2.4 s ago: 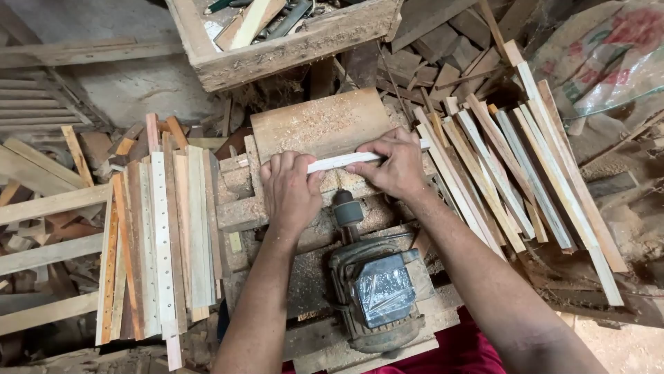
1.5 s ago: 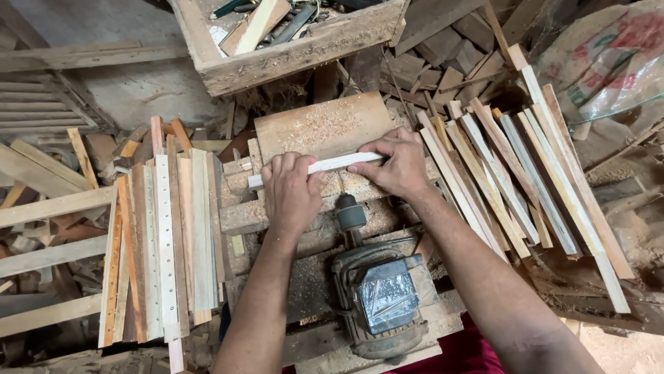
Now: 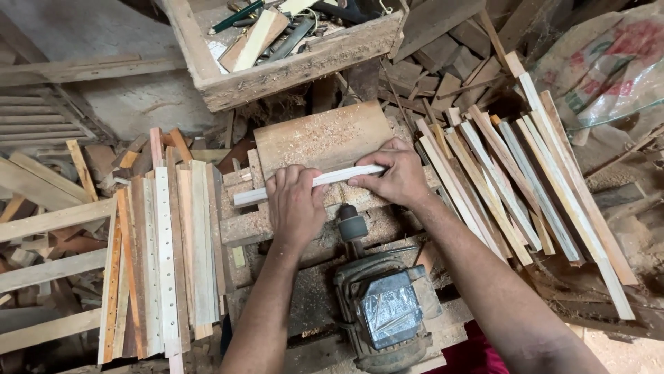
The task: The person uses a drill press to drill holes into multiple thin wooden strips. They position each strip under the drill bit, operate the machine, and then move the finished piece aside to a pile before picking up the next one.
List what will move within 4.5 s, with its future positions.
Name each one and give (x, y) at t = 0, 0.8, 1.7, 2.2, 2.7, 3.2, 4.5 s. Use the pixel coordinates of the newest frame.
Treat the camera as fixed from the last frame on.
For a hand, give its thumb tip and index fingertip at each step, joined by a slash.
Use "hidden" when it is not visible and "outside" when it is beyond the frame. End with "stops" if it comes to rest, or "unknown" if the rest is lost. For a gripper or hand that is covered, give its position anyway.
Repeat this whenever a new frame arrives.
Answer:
white and gray wooden strip with drilled holes: (320, 180) (306, 181) (295, 182) (292, 187) (279, 184) (276, 189) (263, 196)
right hand: (354, 183)/(362, 168) (353, 181)/(357, 167) (353, 180)/(356, 166) (353, 181)/(356, 168) (351, 179)/(353, 164) (348, 181)/(351, 165) (347, 183)/(346, 170)

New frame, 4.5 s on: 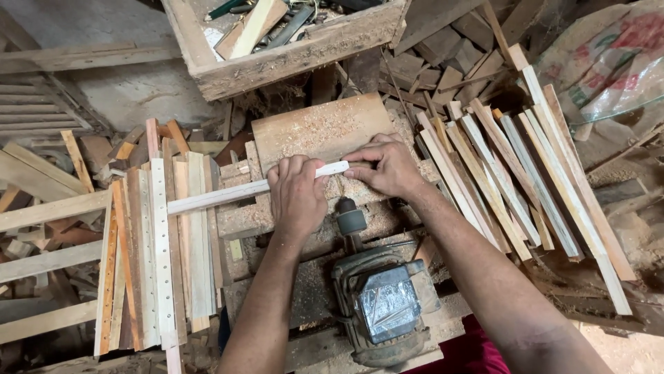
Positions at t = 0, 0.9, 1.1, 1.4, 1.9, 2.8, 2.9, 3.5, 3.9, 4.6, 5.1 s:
white and gray wooden strip with drilled holes: (259, 187) (335, 159) (376, 154) (396, 152) (398, 154) (401, 160) (400, 159) (385, 153) (385, 156) (388, 161) (375, 155)
left hand: (323, 179)/(321, 171) (297, 175)/(297, 164) (314, 175)/(316, 162) (326, 174)/(329, 164) (325, 176)/(325, 167) (328, 181)/(327, 173) (329, 181)/(326, 173) (309, 180)/(314, 166) (307, 182)/(313, 170) (308, 184)/(316, 176) (300, 181)/(306, 169)
right hand: (345, 174)/(344, 161) (374, 149)/(378, 124) (363, 162)/(365, 149) (353, 170)/(360, 156) (351, 171)/(362, 159) (353, 175)/(364, 165) (353, 174)/(365, 166) (356, 167)/(367, 154) (355, 171)/(366, 160) (355, 174)/(368, 165) (356, 167)/(367, 150)

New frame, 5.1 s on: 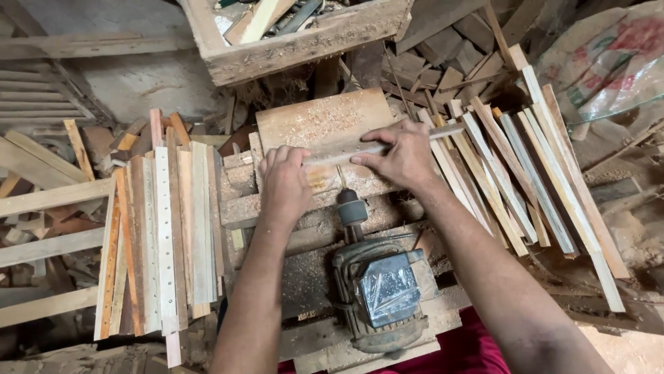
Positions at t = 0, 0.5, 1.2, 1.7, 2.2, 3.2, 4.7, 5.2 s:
white and gray wooden strip with drilled holes: (377, 146) (373, 150) (375, 156) (364, 153) (363, 155) (346, 158) (340, 158) (334, 163)
right hand: (358, 158)/(369, 142) (360, 161)/(373, 152) (361, 166)/(374, 156) (359, 158)/(370, 148) (357, 162)/(368, 151) (358, 160)/(369, 148) (358, 158)/(369, 145) (354, 161)/(367, 151)

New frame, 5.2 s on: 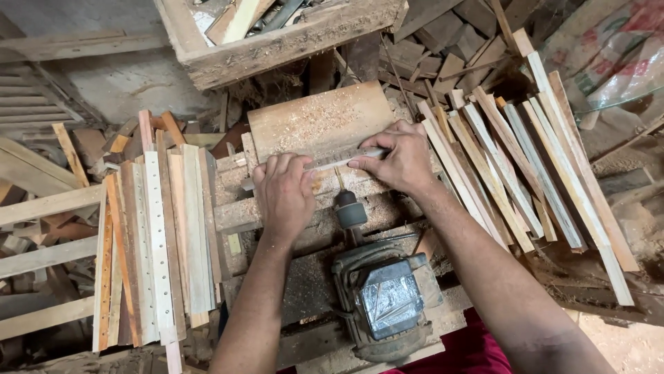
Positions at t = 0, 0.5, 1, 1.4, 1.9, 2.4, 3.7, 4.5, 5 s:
white and gray wooden strip with drilled holes: (331, 164) (331, 165) (321, 158) (312, 166) (313, 169) (313, 170) (297, 172) (297, 170) (285, 172)

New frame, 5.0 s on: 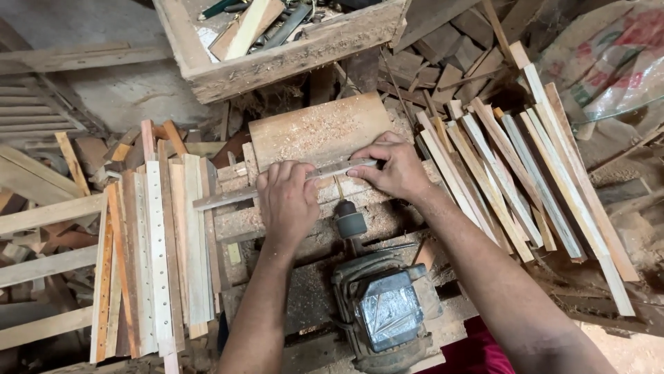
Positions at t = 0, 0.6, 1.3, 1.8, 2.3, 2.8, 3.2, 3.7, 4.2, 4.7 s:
white and gray wooden strip with drilled holes: (285, 183) (285, 185) (276, 182) (268, 185) (268, 191) (267, 195) (258, 189) (253, 193) (253, 198) (260, 181)
left hand: (313, 184)/(310, 174) (312, 184)/(311, 176) (303, 183)/(302, 171) (310, 184)/(311, 173) (310, 184)/(315, 176) (310, 186)/(317, 180) (304, 181)/(310, 172) (312, 183)/(316, 174) (311, 184)/(318, 178) (280, 189)/(259, 169)
right hand: (353, 173)/(355, 161) (352, 175)/(357, 165) (351, 169)/(353, 153) (350, 172)/(351, 160) (350, 176)/(353, 163) (349, 178)/(353, 169) (348, 172)/(349, 160) (345, 176)/(347, 164) (346, 180)/(347, 168) (343, 154)/(340, 148)

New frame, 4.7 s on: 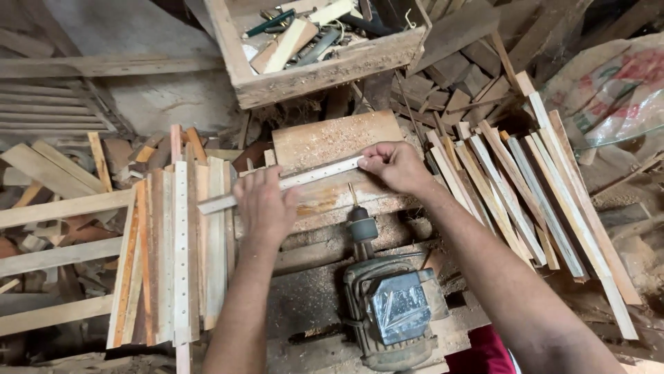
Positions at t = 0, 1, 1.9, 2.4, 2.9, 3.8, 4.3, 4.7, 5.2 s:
white and gray wooden strip with drilled holes: (282, 184) (163, 239) (142, 251) stops
white and tan wooden strip: (511, 203) (511, 203) (511, 203) (513, 213) (498, 182) (380, 169) (404, 168) (407, 167) (409, 169)
left hand: (300, 192)/(283, 172) (149, 287)/(137, 288) (400, 202)/(395, 172) (506, 218)/(502, 198) (478, 195)/(468, 184) (322, 187)/(321, 177) (331, 189)/(336, 178) (336, 189)/(338, 180) (337, 190)/(340, 182)
right hand: (361, 162)/(358, 157) (121, 257)/(130, 244) (404, 182)/(404, 173) (517, 214)/(520, 210) (521, 204)/(521, 195) (387, 175)/(386, 162) (364, 182)/(369, 170) (364, 182)/(374, 171) (363, 184)/(374, 173)

